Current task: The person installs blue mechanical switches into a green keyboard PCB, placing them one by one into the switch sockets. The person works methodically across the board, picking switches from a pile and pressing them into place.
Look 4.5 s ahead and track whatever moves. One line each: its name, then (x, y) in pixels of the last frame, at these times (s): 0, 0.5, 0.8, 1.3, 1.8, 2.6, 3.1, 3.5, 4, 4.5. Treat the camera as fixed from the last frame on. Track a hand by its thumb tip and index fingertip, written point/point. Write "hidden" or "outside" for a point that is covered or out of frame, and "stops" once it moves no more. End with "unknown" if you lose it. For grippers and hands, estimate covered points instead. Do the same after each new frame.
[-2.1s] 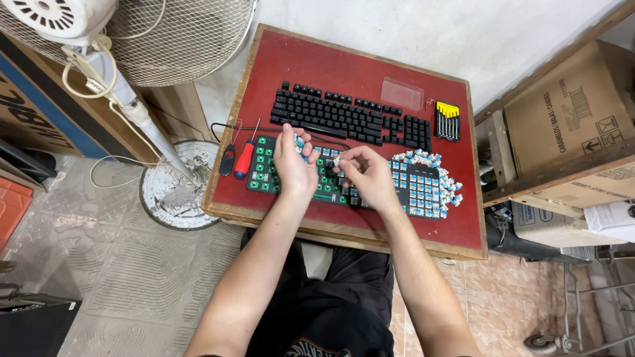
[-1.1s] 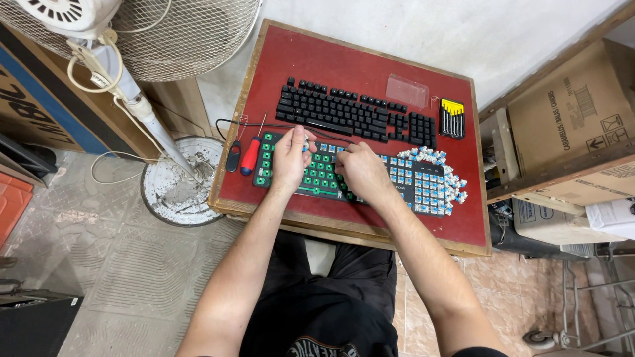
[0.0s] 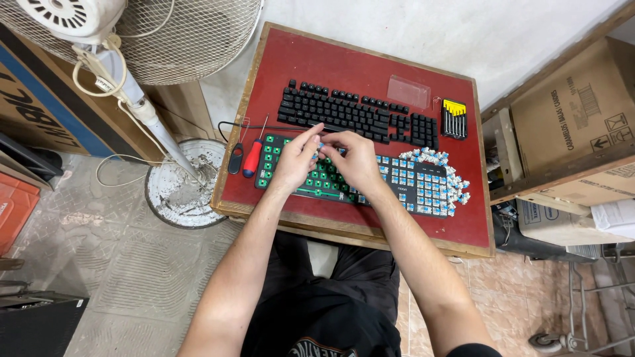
handful of blue switches: (315, 155) (308, 151) (307, 150) (305, 149) (306, 152) (301, 149) stops
left hand: (316, 138)/(323, 126) (306, 131)/(317, 128) (304, 129)/(316, 129) (298, 126)/(313, 129) (302, 129)/(312, 130) (292, 127)/(307, 134) stops
right hand: (322, 147)/(322, 139) (332, 155)/(330, 151) (328, 157)/(331, 156) (326, 158)/(331, 157) (311, 152)/(307, 145) (321, 156)/(325, 155) stops

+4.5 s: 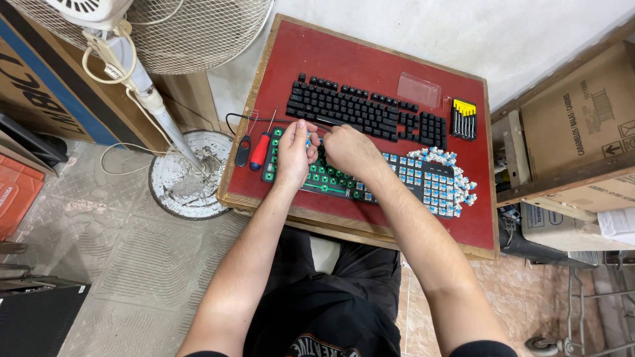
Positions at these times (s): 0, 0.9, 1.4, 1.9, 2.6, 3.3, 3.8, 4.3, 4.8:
handful of blue switches: (309, 142) (308, 143) (314, 149) (313, 147) (314, 146) (318, 150) (337, 158) hidden hidden
blue keyboard switch: hidden hidden hidden hidden hidden hidden (344, 151) (357, 161) (353, 164)
left hand: (300, 120)/(315, 127) (299, 120)/(315, 128) (307, 122)/(322, 119) (306, 122)/(322, 123) (307, 122)/(323, 124) (308, 116)/(330, 127) (336, 124)/(352, 143) (356, 164)/(354, 155) (345, 167)/(349, 158)
right hand: (329, 151)/(334, 147) (328, 155)/(328, 153) (317, 140)/(312, 132) (345, 164)/(344, 161) (343, 164)/(346, 162) (342, 151)/(342, 147) (345, 157)/(345, 146) (356, 165)/(354, 156) (358, 167)/(355, 162)

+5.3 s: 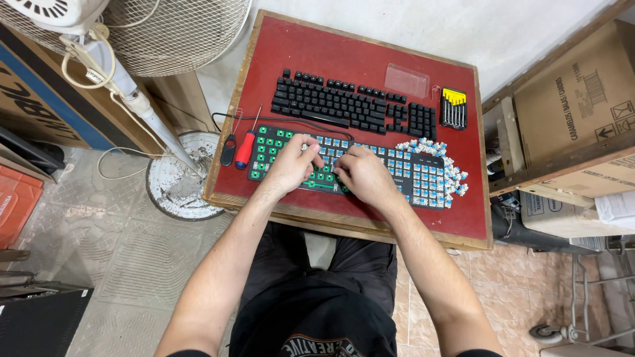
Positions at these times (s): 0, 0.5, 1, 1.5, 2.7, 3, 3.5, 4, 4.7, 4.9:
blue keyboard switch: (305, 147) (305, 149) (318, 155) (328, 155) (305, 154) (314, 162) (321, 166) (322, 166) (321, 167) hidden
left hand: (315, 147)/(318, 146) (315, 146)/(317, 153) (323, 162)/(319, 159) (325, 161)/(326, 158) (307, 160)/(307, 150) (310, 164)/(314, 158) (314, 168)/(319, 165) stops
right hand: (340, 170)/(341, 168) (341, 170)/(340, 167) (330, 158)/(330, 150) (333, 161)/(328, 150) (327, 168)/(330, 167) stops

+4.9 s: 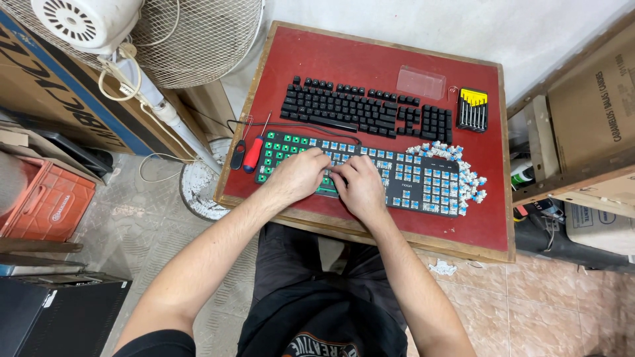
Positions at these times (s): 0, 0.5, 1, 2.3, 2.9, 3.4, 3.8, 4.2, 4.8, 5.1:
blue keyboard switch: hidden hidden hidden hidden hidden hidden hidden (304, 142) (312, 157) (312, 159)
left hand: (323, 171)/(325, 169) (327, 171)/(324, 169) (322, 175)/(320, 167) (328, 152)/(333, 148) (326, 156)/(329, 153) (321, 162)/(319, 162) (320, 164)/(319, 163) (307, 155)/(308, 140) (309, 159)/(314, 155) (310, 161)/(311, 159)
right hand: (333, 174)/(334, 171) (334, 175)/(335, 172) (336, 176)/(333, 175) (341, 160)/(341, 150) (343, 160)/(343, 154) (352, 166)/(351, 163) stops

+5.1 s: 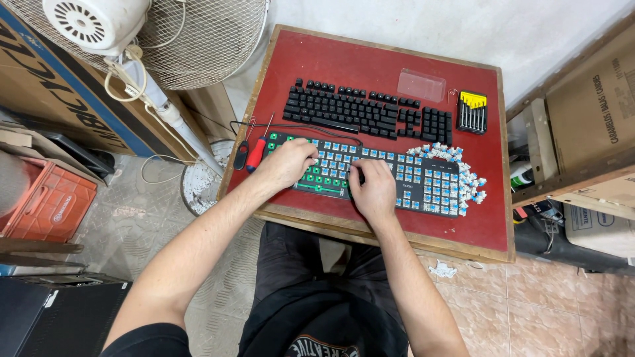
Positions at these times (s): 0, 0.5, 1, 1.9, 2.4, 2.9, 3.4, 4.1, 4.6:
left hand: (313, 162)/(314, 160) (316, 167)/(315, 160) (316, 161)/(315, 161) (301, 145)/(305, 136) (304, 144)/(311, 137) (312, 147)/(314, 136) (310, 150)/(312, 148) (314, 155)/(309, 152) (297, 143)/(301, 127)

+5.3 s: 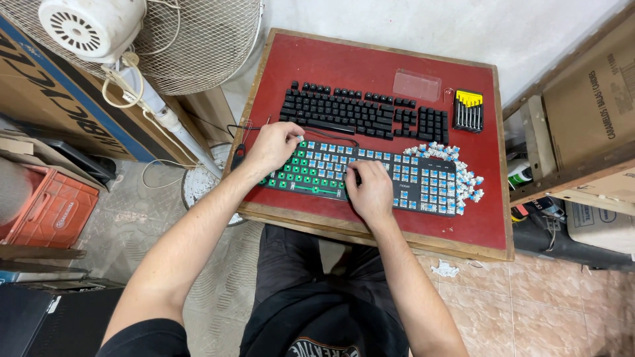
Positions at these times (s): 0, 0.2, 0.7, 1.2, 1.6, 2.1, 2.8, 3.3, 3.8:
handful of blue switches: (468, 182) (468, 182) (468, 182) (468, 182) (462, 184) (464, 182) (464, 184) (467, 188) (498, 182)
left hand: (298, 140)/(303, 132) (301, 143)/(308, 141) (302, 142)/(306, 141) (365, 161)/(365, 149) (397, 187)/(393, 172) (396, 184)/(393, 174) stops
right hand: (349, 170)/(349, 168) (350, 170)/(349, 167) (350, 170)/(349, 168) (425, 176)/(431, 165) (446, 184)/(461, 162) (447, 182)/(465, 164) (447, 181)/(465, 179) (453, 179)/(465, 187) (495, 166)/(489, 173)

